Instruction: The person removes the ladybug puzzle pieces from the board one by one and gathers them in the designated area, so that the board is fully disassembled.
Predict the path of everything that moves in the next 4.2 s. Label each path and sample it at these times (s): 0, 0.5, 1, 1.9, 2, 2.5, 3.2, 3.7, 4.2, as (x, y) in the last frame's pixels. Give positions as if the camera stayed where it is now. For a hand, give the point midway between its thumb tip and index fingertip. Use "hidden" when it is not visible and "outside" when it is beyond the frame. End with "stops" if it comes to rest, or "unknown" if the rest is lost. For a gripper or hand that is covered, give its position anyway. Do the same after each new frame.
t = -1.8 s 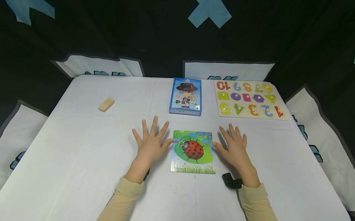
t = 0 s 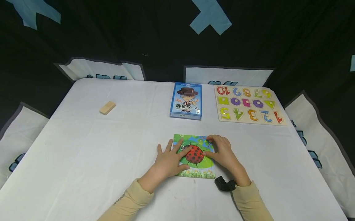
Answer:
blue and green corner puzzle piece: (206, 142) (206, 142) (206, 142) (206, 142) (206, 142) (207, 143) (259, 139) (256, 141) (258, 143)
right hand: (200, 146) (201, 146) (201, 147) (202, 146) (202, 145) (205, 143) (257, 138) (246, 137) (200, 145)

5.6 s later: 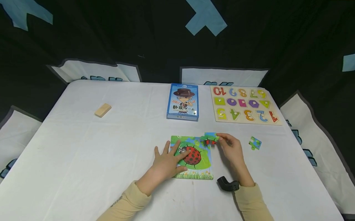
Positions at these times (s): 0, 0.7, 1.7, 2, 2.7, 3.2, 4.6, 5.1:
blue, green and red edge puzzle piece: (210, 139) (237, 142) stops
green corner puzzle piece with ladybug eye: (176, 140) (176, 140) (176, 140) (176, 140) (178, 143) (213, 137) (218, 141) (218, 141)
right hand: (214, 136) (241, 138) (182, 143) (180, 143) (179, 141) (212, 135) (200, 158) (200, 157)

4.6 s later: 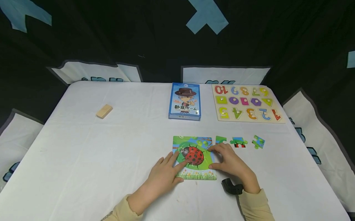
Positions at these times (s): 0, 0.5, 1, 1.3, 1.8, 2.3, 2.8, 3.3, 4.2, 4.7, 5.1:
red and light green edge puzzle piece: (206, 157) (206, 157) (206, 157) (204, 156) (206, 155) (250, 156) (258, 158) stops
red black-spotted center puzzle piece: (194, 156) (194, 156) (194, 156) (194, 156) (194, 156) (194, 156) (194, 156) (194, 156) (193, 155) (194, 155) (201, 151)
right hand: (204, 158) (203, 157) (202, 156) (202, 156) (203, 155) (245, 155) (253, 156) (198, 155) (193, 155) (193, 154) (202, 151)

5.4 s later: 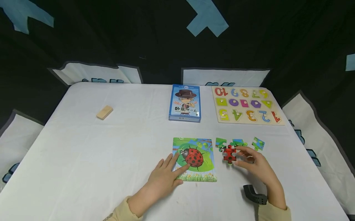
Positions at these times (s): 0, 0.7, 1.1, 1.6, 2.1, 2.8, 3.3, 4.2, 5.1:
red black-spotted center puzzle piece: (230, 154) (240, 160) stops
green edge puzzle piece with ladybug head: (181, 158) (181, 158) (181, 158) (181, 158) (183, 156) (215, 153) (225, 159) (227, 157) (227, 157)
right hand: (229, 154) (228, 155) (187, 157) (185, 158) (185, 158) (217, 152) (224, 158) (200, 168) (200, 169)

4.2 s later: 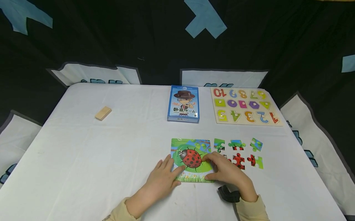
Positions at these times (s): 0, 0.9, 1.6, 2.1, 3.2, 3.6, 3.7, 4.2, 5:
light green and white grass corner puzzle piece: (206, 172) (206, 172) (206, 171) (205, 170) (205, 171) (205, 171) (205, 171) (206, 171) (243, 172)
right hand: (198, 169) (199, 170) (199, 166) (199, 168) (199, 168) (199, 168) (199, 168) (199, 170) (236, 169)

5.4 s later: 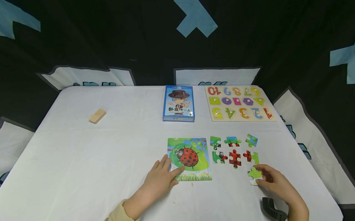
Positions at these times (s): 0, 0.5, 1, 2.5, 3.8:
grass edge puzzle piece with ladybug legs: (189, 174) (189, 174) (189, 174) (235, 178) (238, 178)
right hand: (249, 173) (230, 165) (189, 169) (234, 172) unknown

